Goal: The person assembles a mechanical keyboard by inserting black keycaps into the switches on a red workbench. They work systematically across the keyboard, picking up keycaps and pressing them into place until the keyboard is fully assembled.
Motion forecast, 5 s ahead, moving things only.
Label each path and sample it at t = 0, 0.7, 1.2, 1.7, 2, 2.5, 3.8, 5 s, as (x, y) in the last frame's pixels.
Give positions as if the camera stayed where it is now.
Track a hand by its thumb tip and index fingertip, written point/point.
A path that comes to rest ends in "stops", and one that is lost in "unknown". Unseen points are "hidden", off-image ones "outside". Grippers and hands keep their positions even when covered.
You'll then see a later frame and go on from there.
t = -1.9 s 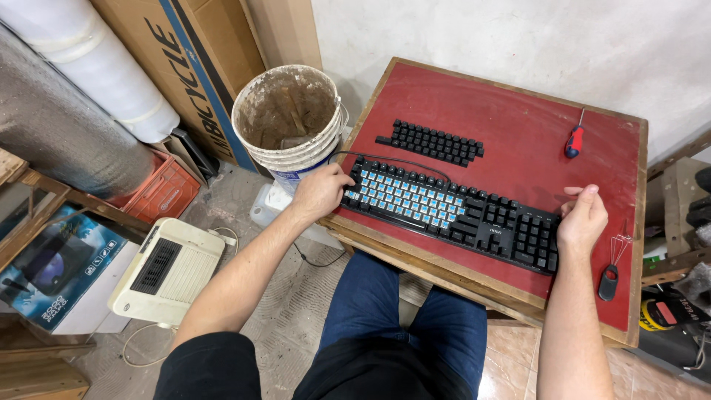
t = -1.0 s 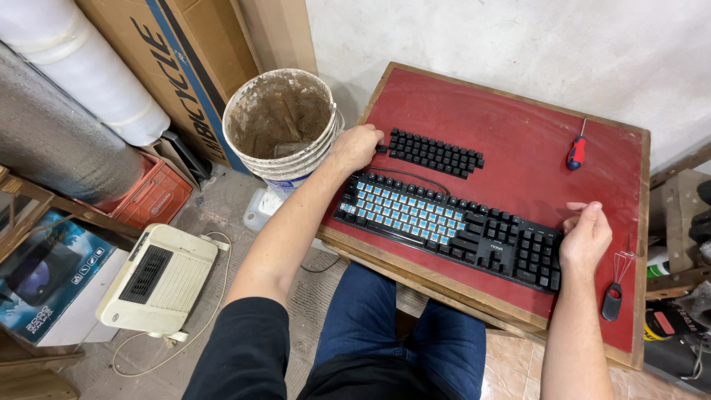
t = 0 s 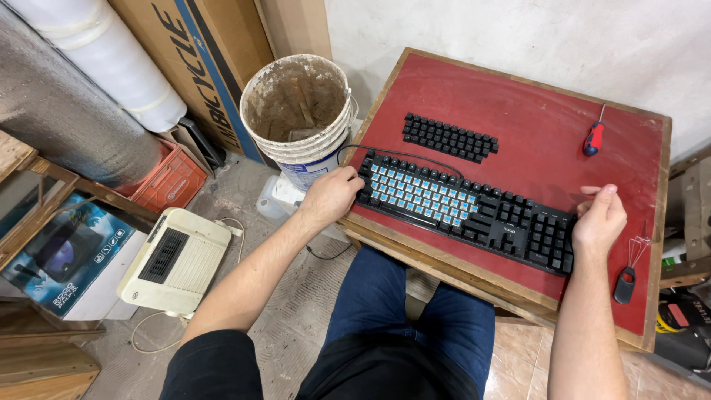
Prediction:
black keycap: (478, 159) (478, 159) (478, 159) (478, 159) (483, 163) (473, 200) (454, 221) (454, 221)
black keycap: (470, 157) (470, 157) (470, 157) (470, 157) (470, 157) (470, 157) (476, 157) (451, 222)
left hand: (354, 190)/(355, 188) (346, 187)/(359, 188) (377, 148)/(379, 149) stops
right hand: (615, 184)/(583, 189) (614, 183)/(582, 189) (602, 182)/(579, 189) (509, 165)/(509, 161) (488, 165)/(487, 161) (475, 200)/(473, 193) (480, 163)/(475, 158) (461, 226)/(458, 224)

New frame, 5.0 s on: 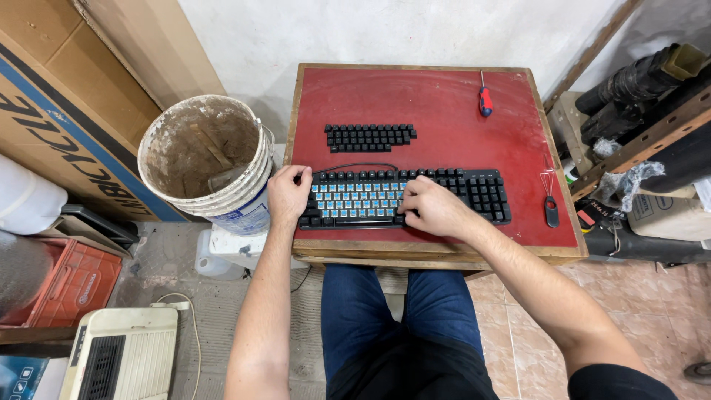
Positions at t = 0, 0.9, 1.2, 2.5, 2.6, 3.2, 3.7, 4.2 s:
black keycap: (388, 148) (390, 149) (390, 175) hidden hidden hidden hidden hidden
black keycap: (380, 148) (380, 148) (380, 148) (381, 145) (381, 146) (384, 183) (381, 211) (381, 210)
right hand: (409, 213)/(407, 213) (395, 157)/(397, 153) (391, 176)/(392, 172) (391, 150)/(384, 144) (388, 152)/(385, 150) (387, 183)/(384, 179) (388, 212)/(387, 210) (387, 176)/(384, 174)

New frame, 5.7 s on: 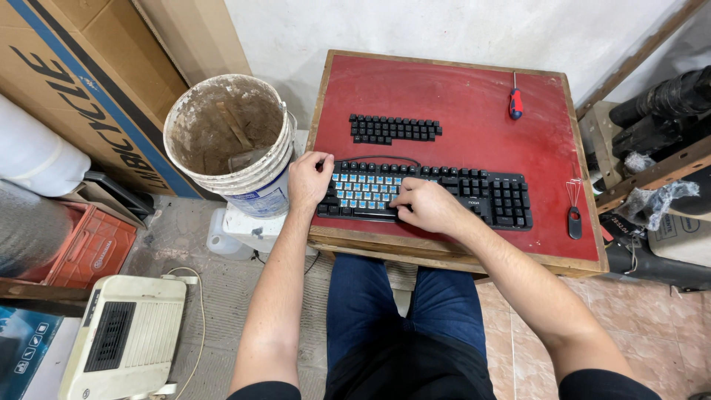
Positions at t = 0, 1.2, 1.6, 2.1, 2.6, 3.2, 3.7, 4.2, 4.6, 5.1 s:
black keycap: (388, 141) (383, 177) (382, 204) hidden hidden hidden hidden hidden hidden hidden
black keycap: (380, 140) (380, 140) (380, 140) (380, 140) (386, 148) (383, 156) (386, 154) (391, 186) (377, 196) (371, 205)
right hand: (401, 208)/(397, 207) (386, 182)/(385, 177) (393, 206)/(389, 205) (393, 162)/(389, 158) (388, 153)/(389, 149) (388, 152)/(381, 151) (389, 161)/(385, 150) (393, 187)/(386, 176) (381, 196)/(373, 192) (374, 204)/(366, 202)

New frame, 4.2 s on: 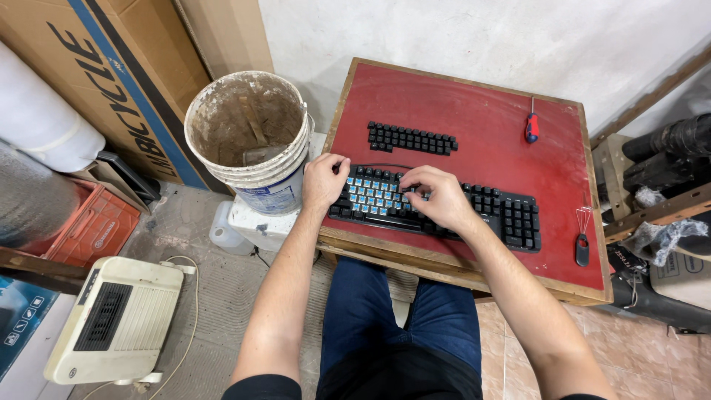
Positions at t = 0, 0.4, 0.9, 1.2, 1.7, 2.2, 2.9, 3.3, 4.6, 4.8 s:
black keycap: (405, 194) (390, 203) (383, 211) (384, 212) (384, 212) hidden hidden hidden hidden hidden
black keycap: (389, 148) (389, 148) (389, 148) (389, 148) (389, 148) (391, 149) (386, 178) (376, 210) hidden hidden
black keycap: (381, 147) (381, 147) (381, 147) (381, 147) (381, 147) (381, 147) (381, 147) (381, 147) (379, 158) (372, 187)
right hand: (407, 195)/(401, 184) (394, 204)/(386, 199) (386, 210)/(379, 207) (393, 213)/(386, 214) (398, 210)/(392, 213) (404, 159)/(397, 154) (388, 177)/(386, 173) (378, 212)/(378, 210) (383, 162)/(384, 158) (375, 191)/(373, 185)

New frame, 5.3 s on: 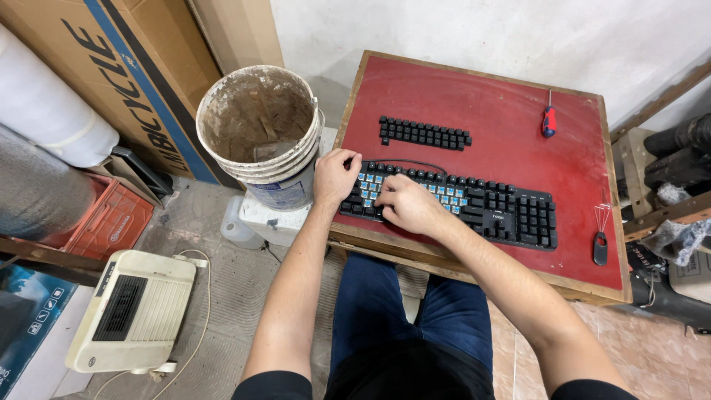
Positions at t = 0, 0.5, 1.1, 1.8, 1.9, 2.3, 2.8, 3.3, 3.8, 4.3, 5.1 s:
black keycap: (386, 141) (386, 141) (384, 155) (368, 201) (369, 201) (366, 199) (366, 199) (366, 199) (366, 199) hidden hidden
black keycap: (460, 147) (460, 147) (460, 147) (460, 147) (460, 147) (463, 146) (460, 160) (459, 207) (457, 206) hidden hidden
black keycap: hidden hidden hidden (453, 144) (453, 144) (453, 144) (453, 144) (453, 144) (453, 144) (467, 141) (462, 201)
right hand: (385, 207)/(383, 206) (398, 150)/(390, 143) (383, 155)/(386, 151) (379, 206)/(374, 204) (381, 203)/(377, 201) (469, 151)/(465, 144) (462, 163)/(466, 158) (463, 209)/(460, 207) (471, 189)/(463, 187) (471, 149)/(472, 141) (467, 201)/(465, 199)

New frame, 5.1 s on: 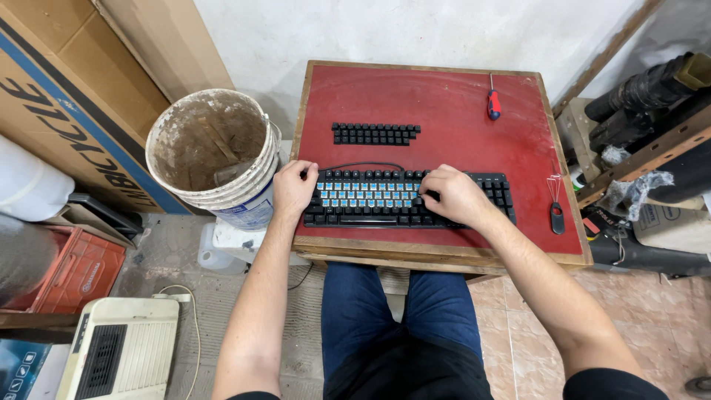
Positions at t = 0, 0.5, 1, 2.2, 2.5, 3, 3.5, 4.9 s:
black keycap: (337, 140) (336, 140) (328, 149) (322, 203) stops
black keycap: (405, 142) (405, 142) (407, 141) (407, 198) (405, 200) (418, 195) (419, 195) (407, 201)
black keycap: hidden hidden (341, 140) (341, 140) (341, 140) (341, 140) (341, 140) (322, 136)
black keycap: hidden hidden hidden (394, 142) (394, 142) (394, 142) (394, 142) (430, 138)
left hand: (316, 164)/(315, 167) (332, 146)/(337, 145) (330, 154)/(329, 153) (322, 205)/(323, 203) (319, 204)/(321, 203) (311, 206)/(320, 203) (312, 205)/(319, 202) (323, 136)/(318, 136)
right hand: (426, 195)/(425, 193) (432, 194)/(430, 193) (413, 148)/(408, 140) (413, 199)/(412, 195) (416, 204)/(411, 204) (429, 196)/(421, 194) (424, 195)/(424, 193) (433, 143)/(431, 139)

